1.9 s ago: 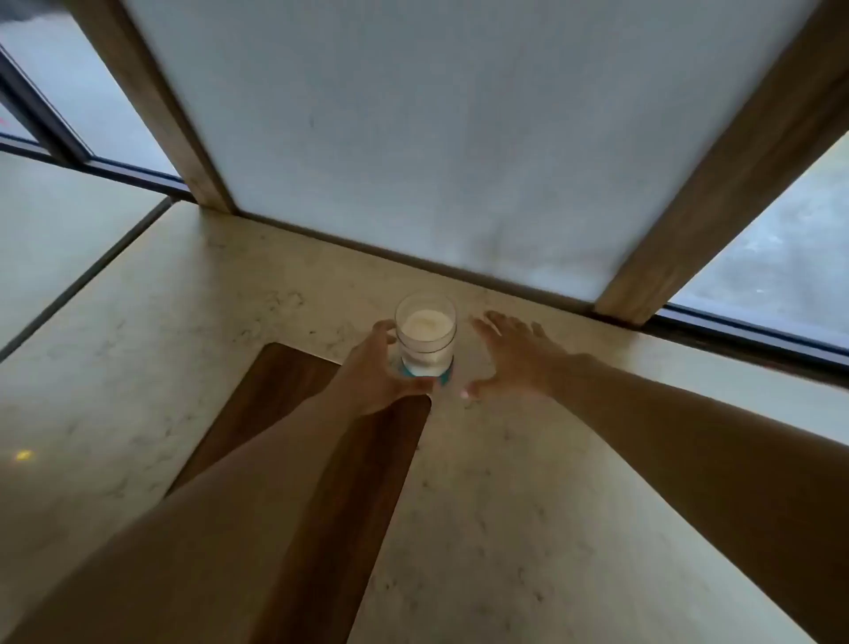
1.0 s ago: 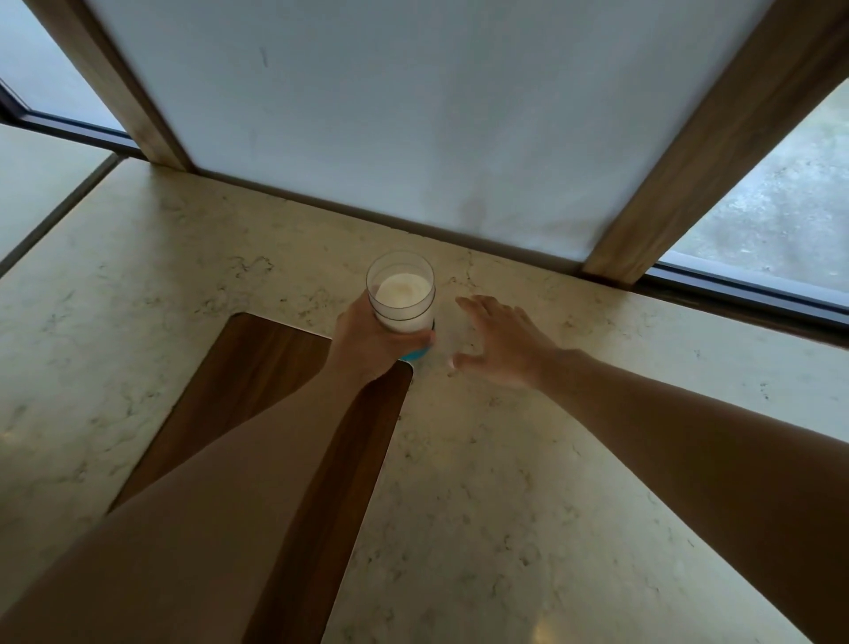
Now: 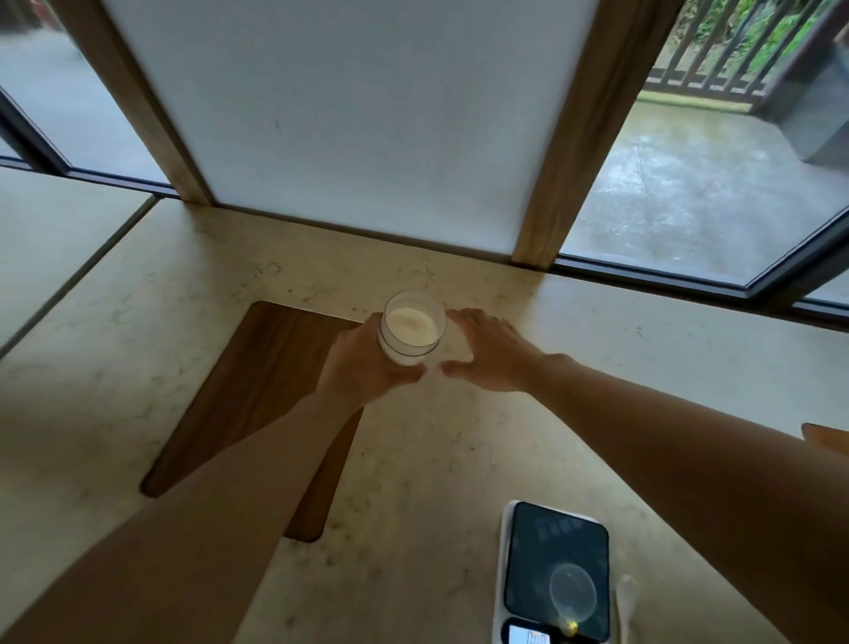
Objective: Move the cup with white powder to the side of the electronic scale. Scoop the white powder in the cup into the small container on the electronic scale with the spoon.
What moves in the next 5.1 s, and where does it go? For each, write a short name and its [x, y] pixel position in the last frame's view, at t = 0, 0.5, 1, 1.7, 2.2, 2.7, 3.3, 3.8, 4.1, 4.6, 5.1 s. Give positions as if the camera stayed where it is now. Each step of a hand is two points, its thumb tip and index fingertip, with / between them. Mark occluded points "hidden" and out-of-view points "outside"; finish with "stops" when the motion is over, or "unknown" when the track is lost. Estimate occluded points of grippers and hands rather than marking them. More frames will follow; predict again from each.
clear cup with blue base holding white powder: [411, 332] [440, 410] [484, 495] [500, 559] [493, 572] [494, 570] [521, 578] [516, 593] [516, 586] [526, 595] [535, 606]
small white spoon: [625, 615] [625, 615] [625, 615] [625, 615] [617, 624] [630, 615] [660, 561] [596, 612] [582, 622] [581, 615] [572, 617]
left hand: [428, 372]/[397, 316] [458, 465]/[426, 389] [505, 561]/[468, 468] [517, 624]/[486, 531] [512, 637]/[477, 544] [513, 635]/[481, 540] [538, 641]/[508, 545] outside/[504, 564] [528, 642]/[505, 562] outside/[515, 555] outside/[525, 561]
right hand: [436, 366]/[448, 306] [479, 442]/[496, 365] [569, 521]/[581, 468] outside outside outside [695, 626]/outside outside outside outside outside

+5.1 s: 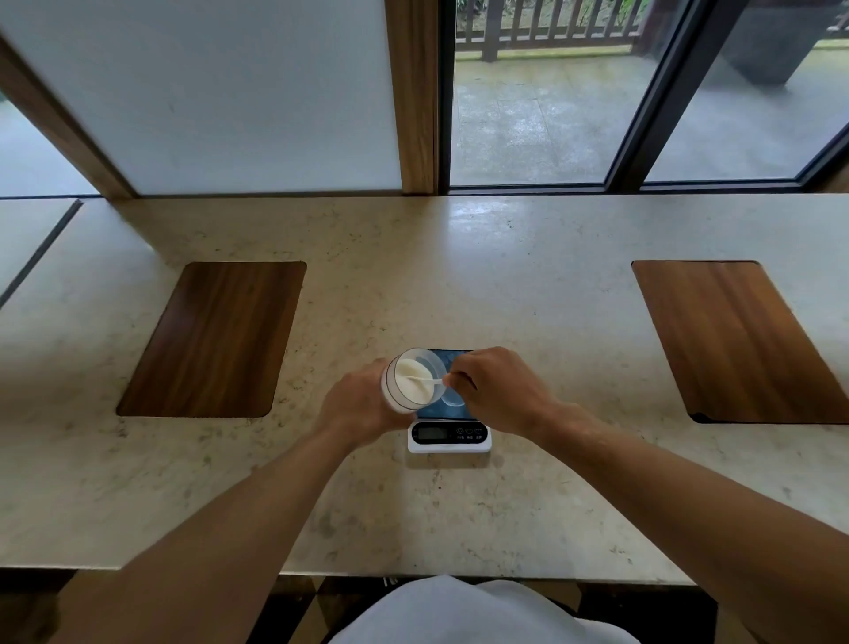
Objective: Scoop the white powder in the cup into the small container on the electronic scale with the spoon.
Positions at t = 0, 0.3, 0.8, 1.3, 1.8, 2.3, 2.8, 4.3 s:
clear cup with blue base holding white powder: [411, 382] [409, 387] [406, 389] [405, 384] [405, 383] [390, 387] [388, 390] [382, 392]
small white spoon: [436, 382] [434, 385] [433, 388] [438, 381] [439, 373] [454, 356] [476, 373] [480, 386]
left hand: [421, 414]/[402, 359] [417, 418]/[399, 362] [414, 420]/[399, 365] [416, 417]/[401, 365] [417, 417]/[399, 372] [400, 420]/[380, 378] [401, 421]/[378, 381] [395, 422]/[370, 382]
right hand: [450, 367]/[460, 389] [447, 371]/[458, 392] [446, 373]/[454, 396] [454, 367]/[457, 391] [463, 358]/[466, 381] [480, 343]/[481, 364] [497, 362]/[496, 384] [495, 373]/[497, 393]

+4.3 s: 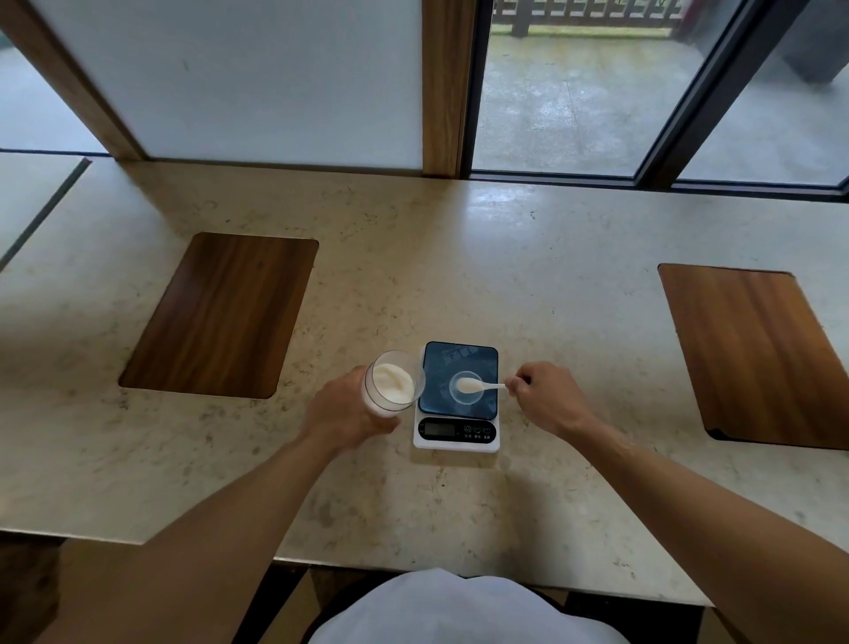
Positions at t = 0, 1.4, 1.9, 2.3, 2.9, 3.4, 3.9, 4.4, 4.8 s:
clear cup with blue base holding white powder: [391, 385] [392, 387] [391, 391] [398, 389] [412, 387] [412, 383] [416, 387] [417, 399] [416, 400]
small white spoon: [494, 386] [493, 384] [494, 381] [497, 382] [492, 360] [455, 385] [453, 387] [450, 401] [448, 405]
left hand: [404, 417]/[380, 373] [403, 421]/[383, 376] [403, 424]/[381, 378] [409, 422]/[389, 376] [423, 417]/[405, 374] [422, 415]/[406, 375] [424, 419]/[407, 370] [418, 435]/[408, 381] [419, 436]/[409, 382]
right hand: [510, 374]/[510, 395] [503, 374]/[510, 388] [503, 378]/[513, 391] [511, 379]/[522, 394] [518, 363]/[523, 380] [478, 385]/[486, 395] [466, 388]/[477, 393] [465, 392]/[471, 405] [462, 391]/[465, 410]

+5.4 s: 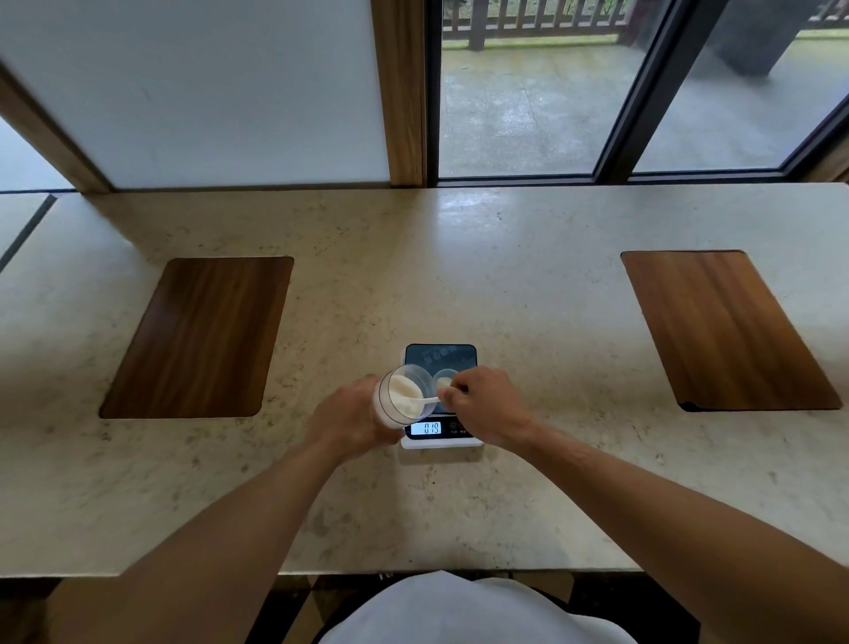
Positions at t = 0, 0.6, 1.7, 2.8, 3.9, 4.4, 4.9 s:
clear cup with blue base holding white powder: [403, 397] [403, 390] [382, 388] [374, 392] [378, 395] [382, 393] [387, 392]
small white spoon: [432, 400] [439, 386] [461, 367] [473, 382] [475, 379] [476, 375] [474, 372]
left hand: [409, 430]/[394, 382] [414, 420]/[398, 378] [394, 418]/[371, 379] [389, 422]/[364, 383] [393, 428]/[369, 388] [396, 425]/[371, 385] [400, 424]/[377, 385]
right hand: [442, 385]/[447, 410] [456, 375]/[456, 393] [484, 353]/[483, 377] [489, 371]/[491, 390] [485, 369]/[491, 382] [485, 369]/[495, 380] [486, 371]/[498, 381]

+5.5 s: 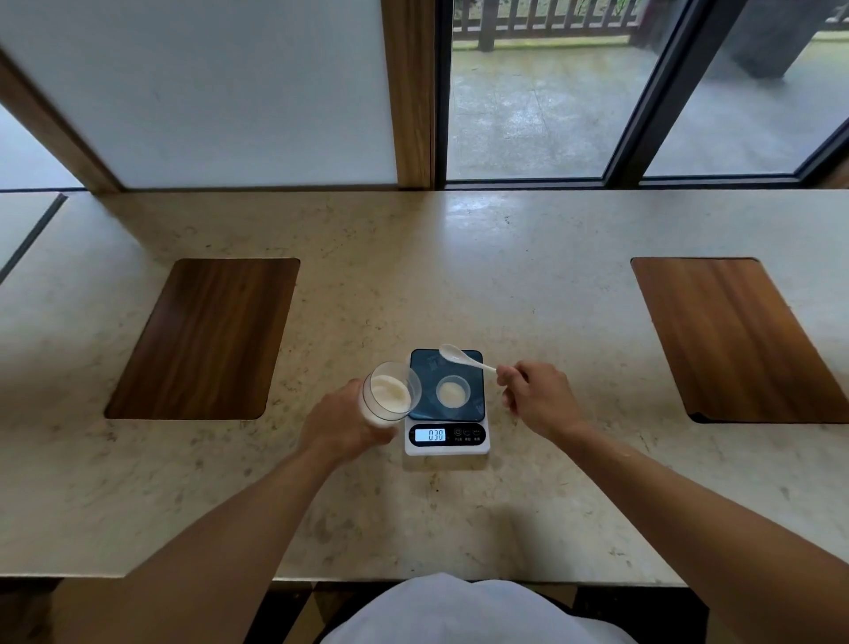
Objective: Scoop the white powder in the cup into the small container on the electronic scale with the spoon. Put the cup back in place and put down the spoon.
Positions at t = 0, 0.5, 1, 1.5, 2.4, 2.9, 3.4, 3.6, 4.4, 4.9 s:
clear cup with blue base holding white powder: [389, 396] [378, 385] [366, 339] [327, 287] [305, 222] [292, 217] stops
small white spoon: [480, 365] [461, 352] [434, 312] [395, 284] [365, 252] [363, 250] [360, 255] [364, 255] [396, 262] [496, 334]
left hand: [401, 428]/[377, 388] [393, 415]/[370, 377] [387, 363]/[356, 334] [349, 302]/[322, 284] [327, 236]/[298, 223] [316, 222]/[286, 209] [312, 221]/[275, 211] [310, 229]/[271, 217] [336, 271]/[301, 255] [386, 352]/[355, 323]
right hand: [501, 364]/[499, 389] [483, 353]/[474, 379] [454, 313]/[447, 333] [412, 286]/[406, 302] [380, 255]/[372, 268] [376, 254]/[367, 264] [372, 258]/[364, 269] [376, 261]/[368, 270] [409, 273]/[402, 277] [501, 351]/[500, 352]

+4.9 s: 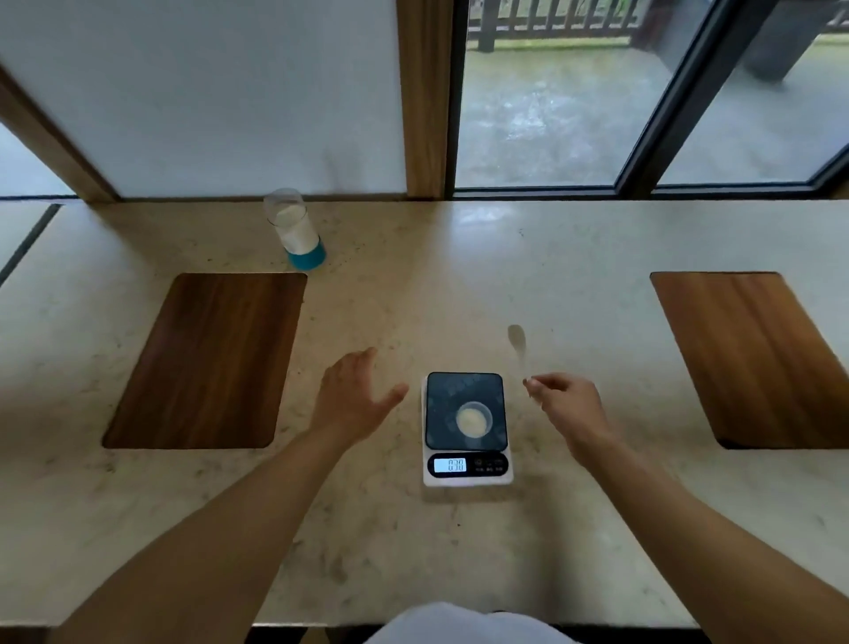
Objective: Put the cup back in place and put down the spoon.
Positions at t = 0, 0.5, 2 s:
small white spoon: [521, 361] [541, 440] [519, 445]
left hand: [406, 381]/[371, 347] [414, 455]/[382, 421] [419, 473]/[387, 442]
right hand: [527, 379]/[525, 380] [539, 463]/[539, 467] [521, 451]/[524, 464]

